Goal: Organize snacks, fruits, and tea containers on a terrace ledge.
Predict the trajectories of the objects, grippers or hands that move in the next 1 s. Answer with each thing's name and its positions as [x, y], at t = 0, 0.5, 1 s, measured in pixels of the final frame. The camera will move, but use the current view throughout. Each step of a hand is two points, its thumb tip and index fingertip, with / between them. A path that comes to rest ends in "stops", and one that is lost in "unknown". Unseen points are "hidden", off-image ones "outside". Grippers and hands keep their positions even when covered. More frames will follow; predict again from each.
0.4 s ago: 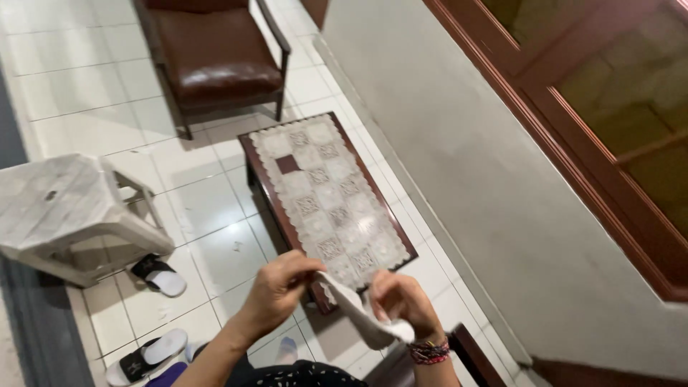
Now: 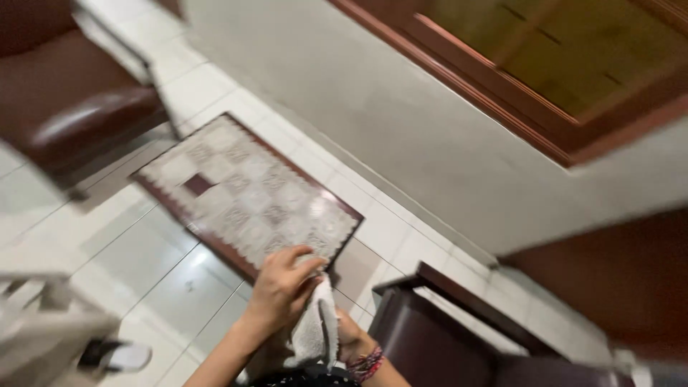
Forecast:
white cloth: [316, 325] [371, 315] [414, 362]
left hand: [320, 281]/[321, 260] [325, 322]/[336, 290] [417, 335]/[454, 318]
right hand: [322, 299]/[299, 306] [400, 306]/[368, 296] [424, 351]/[409, 344]

